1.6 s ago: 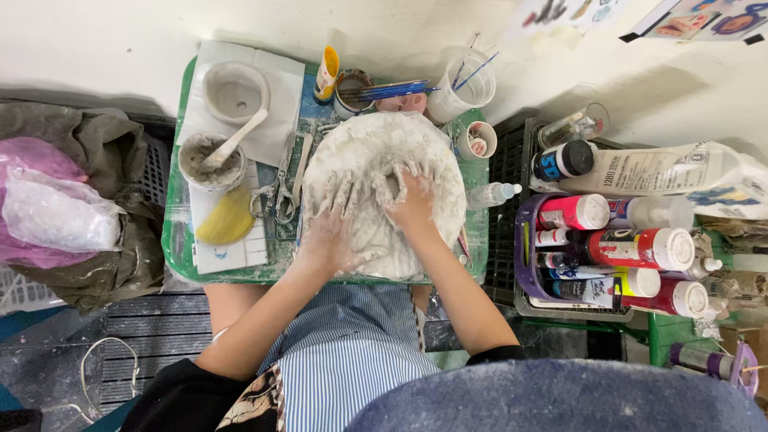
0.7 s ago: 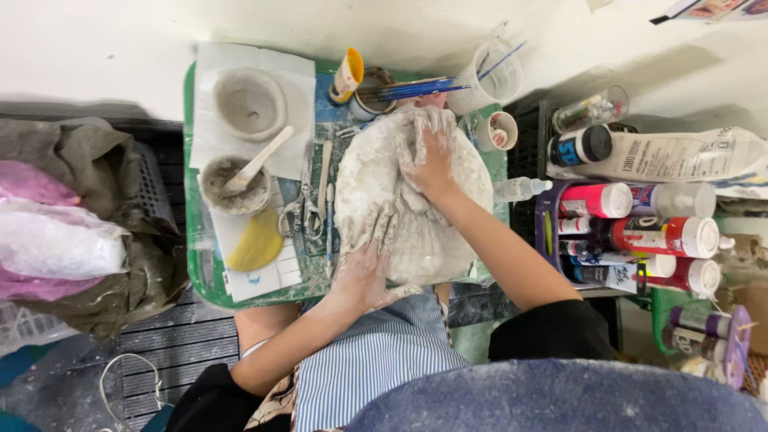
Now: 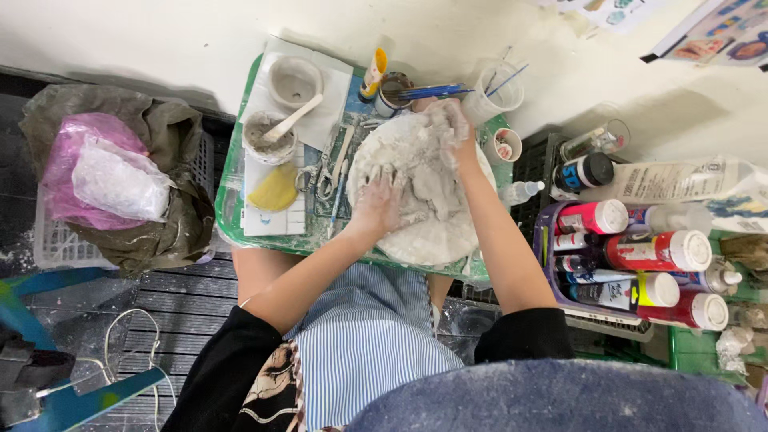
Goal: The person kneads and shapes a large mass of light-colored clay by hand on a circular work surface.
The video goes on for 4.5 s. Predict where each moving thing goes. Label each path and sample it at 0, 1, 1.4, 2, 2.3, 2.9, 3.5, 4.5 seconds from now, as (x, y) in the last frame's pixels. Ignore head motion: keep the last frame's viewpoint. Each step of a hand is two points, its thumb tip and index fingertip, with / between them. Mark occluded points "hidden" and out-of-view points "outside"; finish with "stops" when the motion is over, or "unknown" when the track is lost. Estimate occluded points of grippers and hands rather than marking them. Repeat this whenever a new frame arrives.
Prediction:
lump of light gray clay: (437, 162) (419, 193) (428, 177) (432, 216) (434, 198) (425, 208) (472, 183) (421, 164)
left hand: (406, 211)/(396, 180) (403, 225)/(383, 185) (401, 225)/(379, 182) (402, 227)/(379, 175) (398, 228)/(381, 177) (398, 233)/(375, 183) (366, 199)/(364, 162) (386, 224)/(367, 193)
right hand: (435, 114)/(434, 110) (420, 201)/(434, 181) (452, 193)/(462, 167) (417, 231)/(419, 208) (445, 213)/(461, 191) (423, 230)/(440, 203) (459, 212)/(493, 159) (394, 188)/(423, 157)

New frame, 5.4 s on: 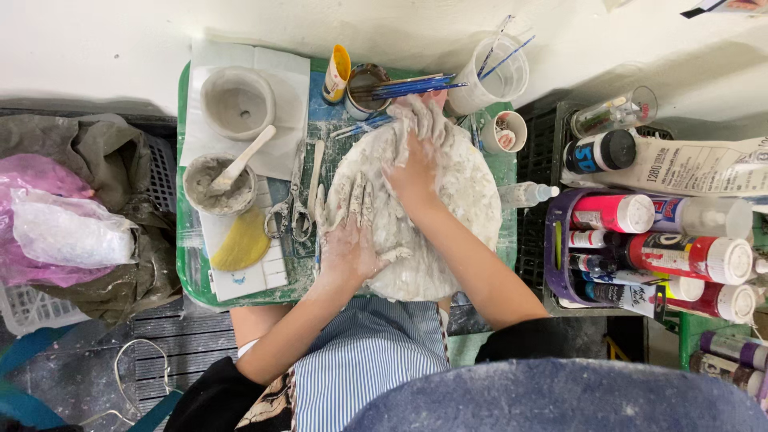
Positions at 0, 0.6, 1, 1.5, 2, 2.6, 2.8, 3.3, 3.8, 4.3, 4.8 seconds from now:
lump of light gray clay: (414, 134) (416, 197) (413, 185) (412, 213) (414, 164) (411, 152) (410, 148) (405, 150) (405, 174) (406, 195) (432, 222)
left hand: (391, 261)/(362, 222) (396, 256)/(362, 212) (392, 252)/(358, 208) (391, 259)/(358, 210) (392, 258)/(358, 207) (389, 259)/(361, 213) (401, 250)/(363, 215) (390, 238)/(366, 202) (389, 242)/(363, 206) (388, 243)/(360, 201) (388, 242)/(357, 201)
right hand: (383, 166)/(413, 129) (424, 155)/(419, 133) (394, 192)/(424, 147) (426, 250)/(436, 230) (389, 192)/(410, 154) (394, 184)/(427, 147) (396, 164)/(424, 124) (385, 151)/(405, 114) (399, 177)/(406, 149) (381, 211)/(396, 171) (427, 235)/(437, 207)

